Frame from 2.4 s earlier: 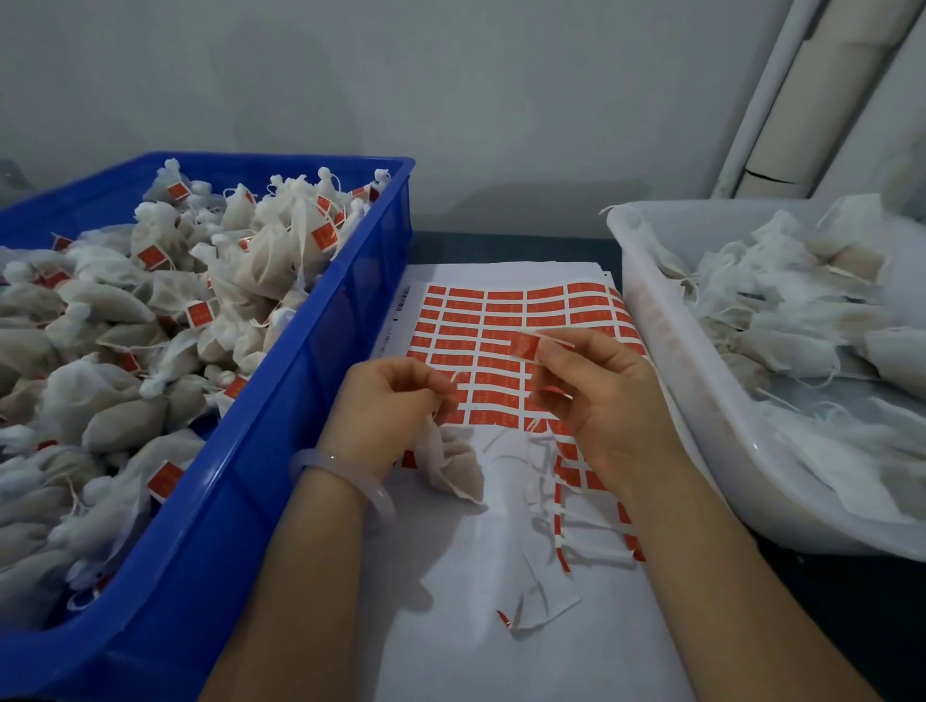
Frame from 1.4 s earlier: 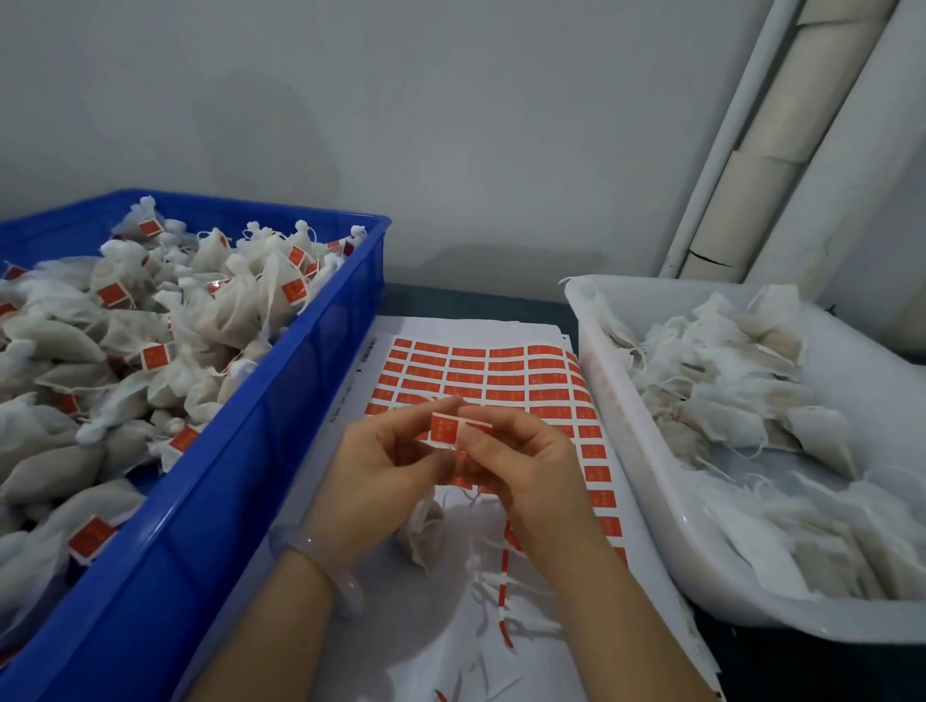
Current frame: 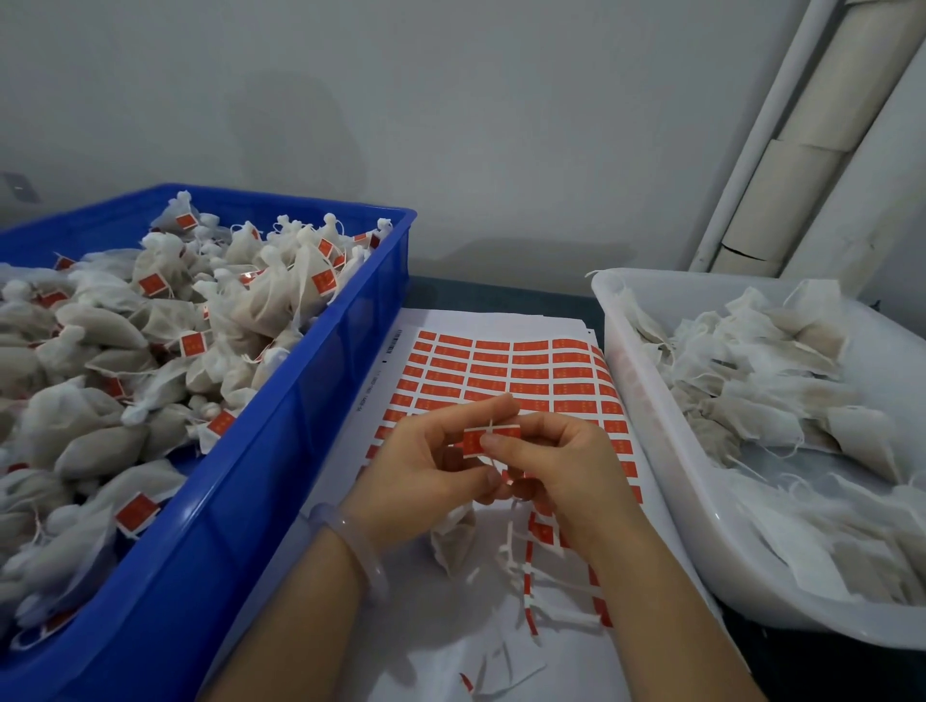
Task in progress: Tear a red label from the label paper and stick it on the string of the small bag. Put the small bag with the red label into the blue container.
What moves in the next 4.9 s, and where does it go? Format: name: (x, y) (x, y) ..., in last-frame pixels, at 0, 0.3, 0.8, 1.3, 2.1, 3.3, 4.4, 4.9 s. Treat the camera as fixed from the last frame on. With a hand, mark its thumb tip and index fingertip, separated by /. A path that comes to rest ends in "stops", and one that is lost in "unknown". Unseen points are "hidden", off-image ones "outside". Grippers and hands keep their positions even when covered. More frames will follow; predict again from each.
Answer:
small white drawstring bag: (453, 537) (453, 540) (449, 529) (449, 529) (448, 529) (449, 534) (319, 290) (169, 410)
red label: (488, 440) (488, 443) (485, 421) (490, 416) (485, 413) (488, 418) (349, 283) (36, 468)
left hand: (502, 469)/(518, 396) (500, 471)/(519, 399) (480, 424)/(486, 414) (474, 411)/(482, 394) (470, 403)/(488, 392) (491, 427)/(501, 414) (384, 372)/(425, 385) (468, 416)/(480, 423)
right hand: (481, 428)/(490, 419) (485, 425)/(487, 422) (493, 412)/(489, 413) (496, 418)/(498, 390) (492, 409)/(495, 407) (495, 418)/(492, 411) (338, 260)/(329, 227) (455, 285)/(459, 275)

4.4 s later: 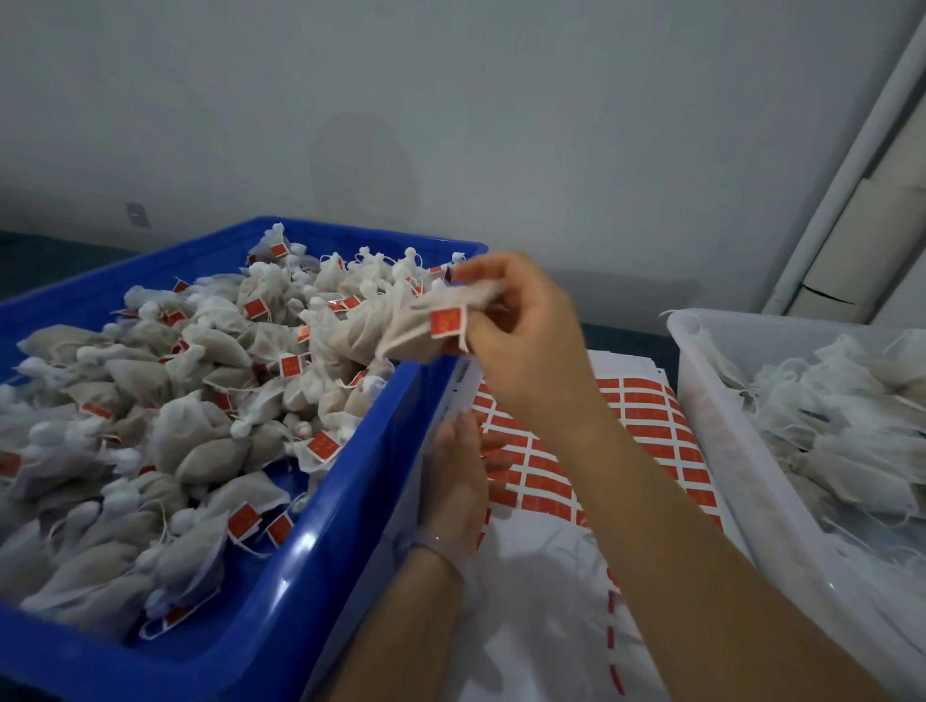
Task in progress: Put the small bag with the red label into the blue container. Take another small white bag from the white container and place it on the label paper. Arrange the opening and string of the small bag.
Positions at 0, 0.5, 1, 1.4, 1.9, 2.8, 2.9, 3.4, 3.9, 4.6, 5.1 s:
small white drawstring bag: (422, 327) (276, 429) stops
red label: (447, 321) (168, 473) stops
small white drawstring bag: hidden hidden hidden hidden (824, 477) (773, 398) (685, 475) (571, 528) (555, 558) (563, 517) (595, 521)
left hand: (469, 405)/(505, 420) (549, 454)/(560, 462) (562, 483)/(563, 477) (561, 485)/(561, 477) (561, 488)/(560, 492) (557, 455)/(558, 450) (536, 425)/(558, 427) (583, 460)/(588, 454) (574, 487)/(595, 509) (574, 452)/(585, 452) (571, 490)/(591, 478)
right hand: (446, 303)/(445, 274) (547, 327)/(552, 317) (773, 516)/(774, 476) (774, 495)/(766, 498) (787, 409)/(792, 422) (746, 274)/(763, 293) (649, 338)/(665, 351) (584, 446)/(574, 451) (618, 440)/(607, 442) (647, 441)/(627, 442) (580, 471)/(576, 483)

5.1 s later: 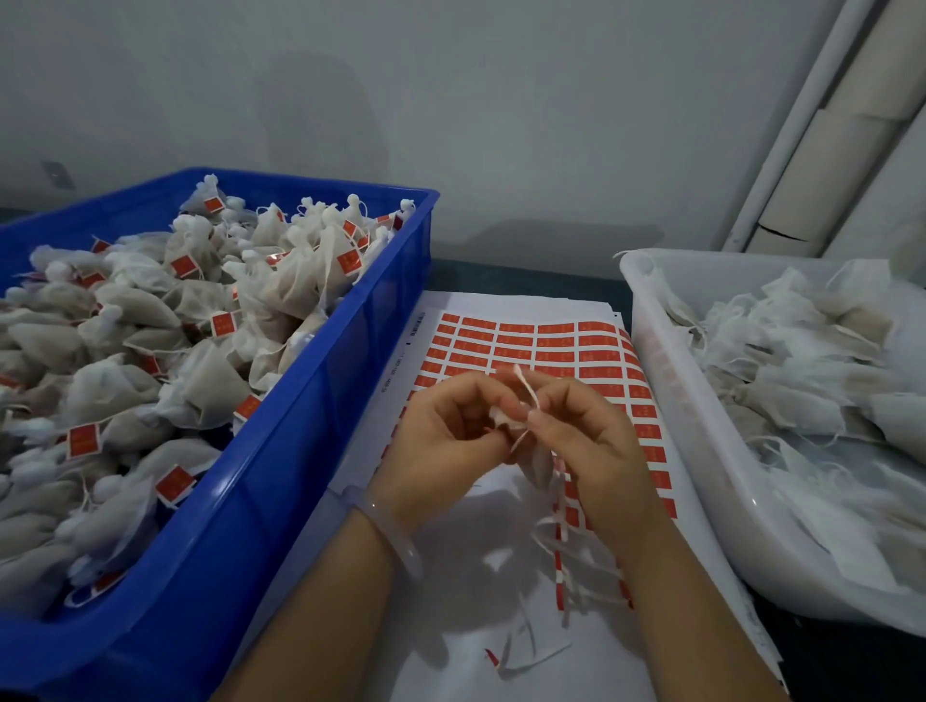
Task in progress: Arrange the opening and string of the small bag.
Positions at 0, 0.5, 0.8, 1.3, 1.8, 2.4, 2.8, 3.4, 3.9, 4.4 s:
small white drawstring bag: (532, 456) (526, 443) (509, 443) (504, 448) (511, 484) (519, 523) (520, 466) (513, 468) (509, 455) (511, 447)
left hand: (512, 429)/(528, 414) (515, 409)/(512, 397) (521, 385)/(536, 389) (499, 404)/(523, 401) (534, 432)/(531, 444) (534, 443)/(536, 452) (512, 409)/(522, 413) (508, 401)/(516, 402) (512, 400)/(518, 384) (501, 397)/(527, 414)
right hand: (516, 408)/(514, 421) (534, 395)/(535, 391) (514, 401)/(516, 394) (530, 403)/(524, 398) (520, 396)/(520, 404) (523, 404)/(510, 403) (515, 403)/(501, 407) (504, 416)/(504, 427) (508, 415)/(509, 425) (513, 410)/(516, 410)

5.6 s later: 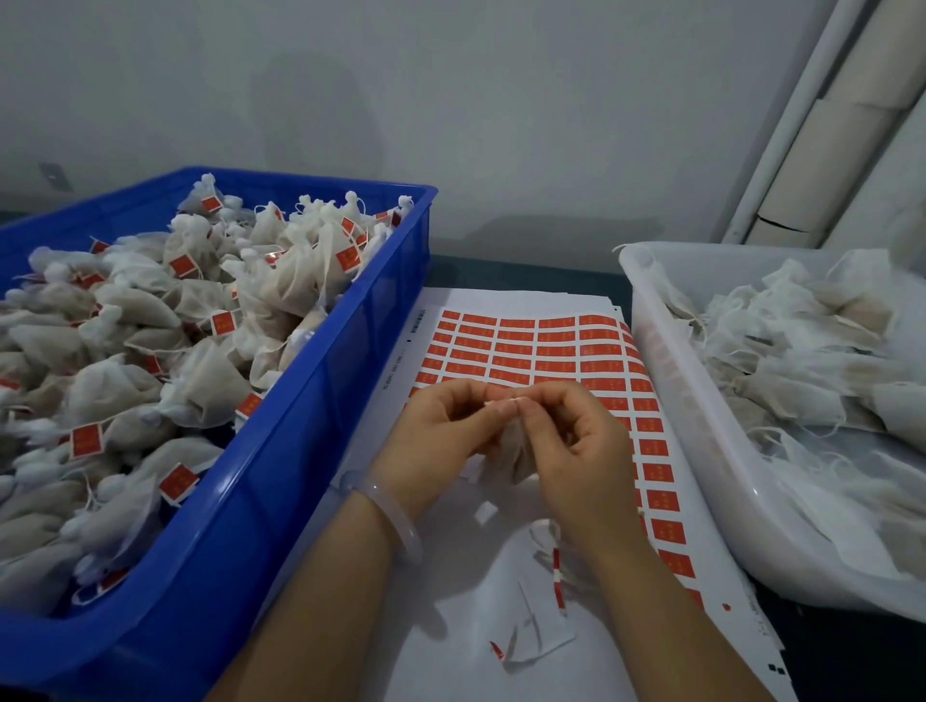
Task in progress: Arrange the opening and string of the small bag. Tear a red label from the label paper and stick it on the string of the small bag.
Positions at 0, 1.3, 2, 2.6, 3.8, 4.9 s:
small white drawstring bag: (508, 453) (504, 478) (540, 484) (524, 475) (470, 461) (428, 436)
left hand: (509, 400)/(515, 402) (536, 429)/(528, 420) (532, 465)/(530, 451) (532, 447)/(528, 431) (485, 395)/(489, 418) (432, 374)/(447, 372)
right hand: (519, 398)/(516, 399) (561, 380)/(546, 374) (527, 395)/(520, 362) (532, 394)/(528, 356) (518, 396)/(523, 396) (502, 551)/(502, 420)

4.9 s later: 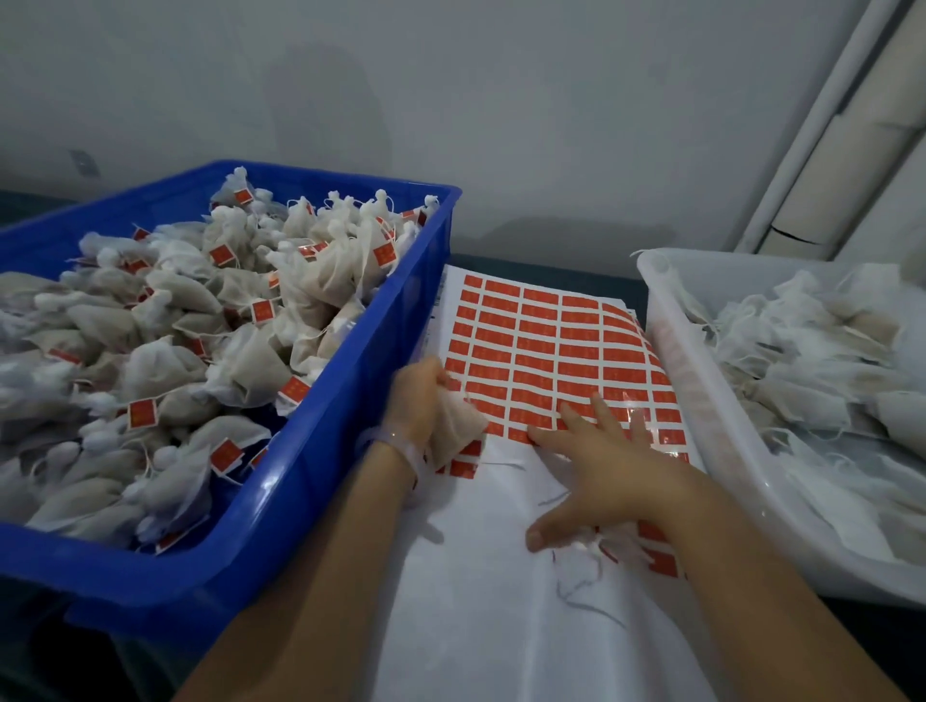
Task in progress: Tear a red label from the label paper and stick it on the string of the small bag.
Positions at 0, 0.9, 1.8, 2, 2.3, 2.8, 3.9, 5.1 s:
small white drawstring bag: (454, 424) (441, 417) stops
sheet of red labels: (541, 456) (531, 480) stops
left hand: (460, 367)/(474, 365) (416, 358)/(419, 368) (417, 355)/(417, 358) (417, 367)/(417, 374) (421, 360)/(420, 367) (422, 357)/(418, 363) (424, 362)/(424, 364) (415, 365)/(422, 371)
right hand: (521, 533)/(522, 413) (469, 482)/(463, 456) (467, 468)/(458, 438) (475, 452)/(467, 417) (484, 445)/(472, 428) (476, 447)/(467, 437) (469, 435)/(464, 412) (461, 468)/(444, 397)

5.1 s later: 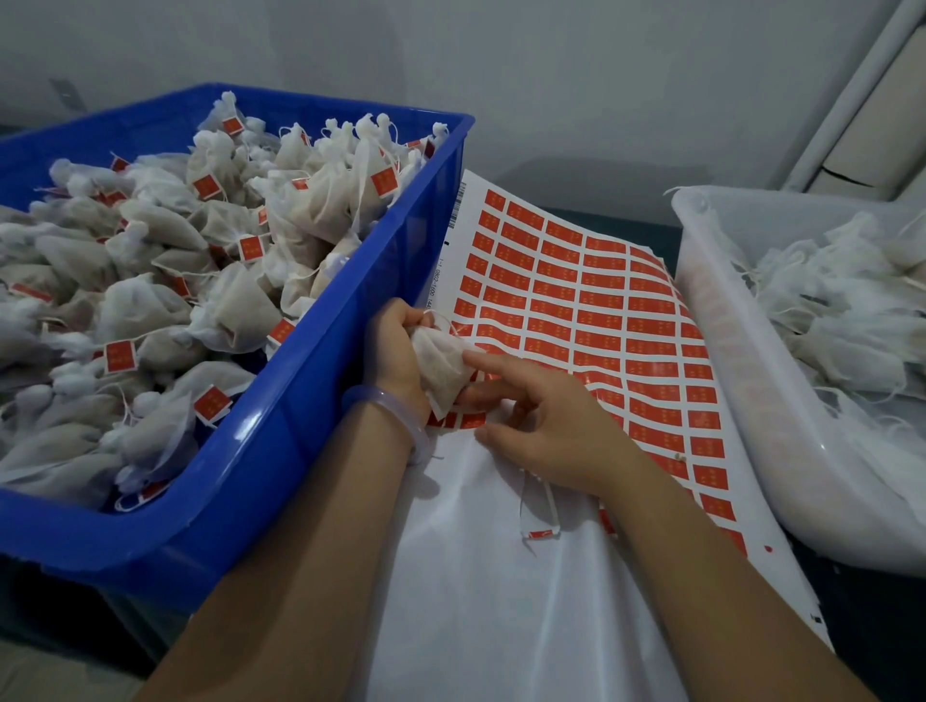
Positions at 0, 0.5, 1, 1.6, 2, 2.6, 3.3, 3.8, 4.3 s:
small white drawstring bag: (441, 368) (442, 366) (443, 364) (452, 346) (491, 375) (556, 362) (570, 369) (564, 409) (557, 419)
red label: hidden hidden (478, 405) (615, 295) (606, 318) (624, 296) (629, 308) (622, 312) (626, 315)
sheet of red labels: (543, 437) (540, 437) (538, 428) (544, 407) (551, 404) stops
left hand: (419, 310)/(427, 316) (430, 307)/(439, 312) (426, 307)/(433, 312) (461, 252)/(483, 255) (526, 303)/(527, 312) (581, 283)/(594, 285) (592, 294)/(605, 295) (566, 332)/(576, 334) (573, 331)/(573, 318)
right hand: (468, 422)/(451, 345) (473, 403)/(457, 369) (495, 392)/(478, 360) (670, 278)/(660, 265) (638, 299)/(652, 268) (663, 297)/(649, 293) (660, 300)/(650, 297) (649, 312)/(640, 305) (648, 317)/(638, 309)

